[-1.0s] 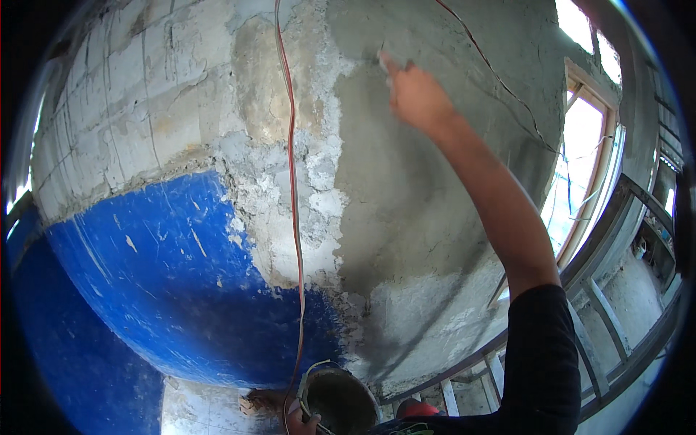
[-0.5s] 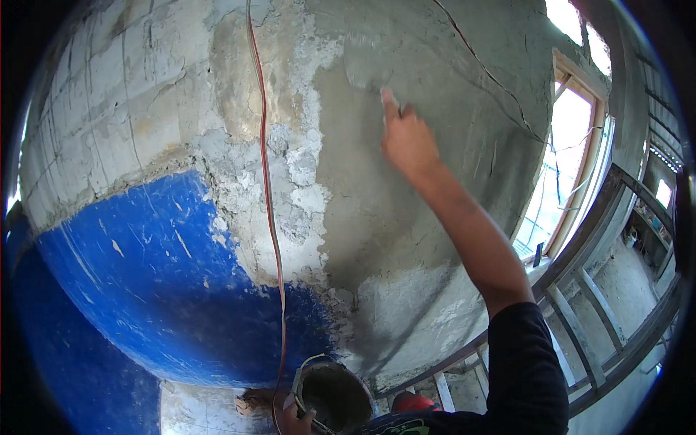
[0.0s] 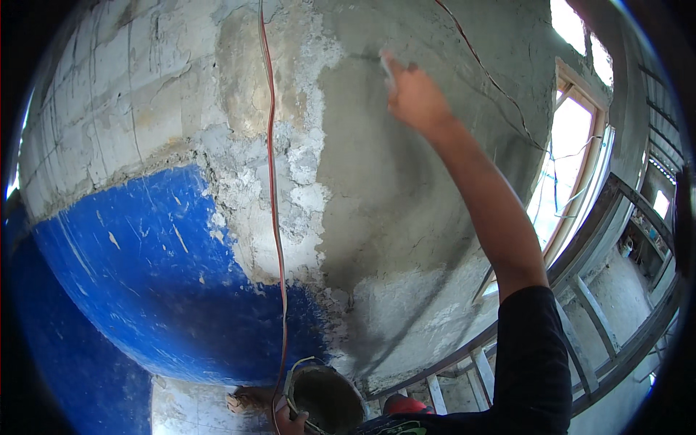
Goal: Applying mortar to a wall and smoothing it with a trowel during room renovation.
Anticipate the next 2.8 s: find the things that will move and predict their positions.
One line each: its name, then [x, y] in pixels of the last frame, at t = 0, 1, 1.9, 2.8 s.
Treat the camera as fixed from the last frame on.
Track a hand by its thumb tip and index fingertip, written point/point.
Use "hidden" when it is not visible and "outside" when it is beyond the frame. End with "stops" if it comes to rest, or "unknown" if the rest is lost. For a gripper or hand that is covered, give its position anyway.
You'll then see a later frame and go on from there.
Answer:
metal plastering trowel: [383, 61] [371, 372] [336, 423] [415, 256]
left hand: [305, 417]/[299, 406] [306, 418]/[295, 403] [315, 427]/[313, 417] [309, 415]/[306, 408]
right hand: [393, 90]/[387, 58] [399, 364]/[388, 355] [359, 414]/[357, 412] [422, 252]/[403, 229]

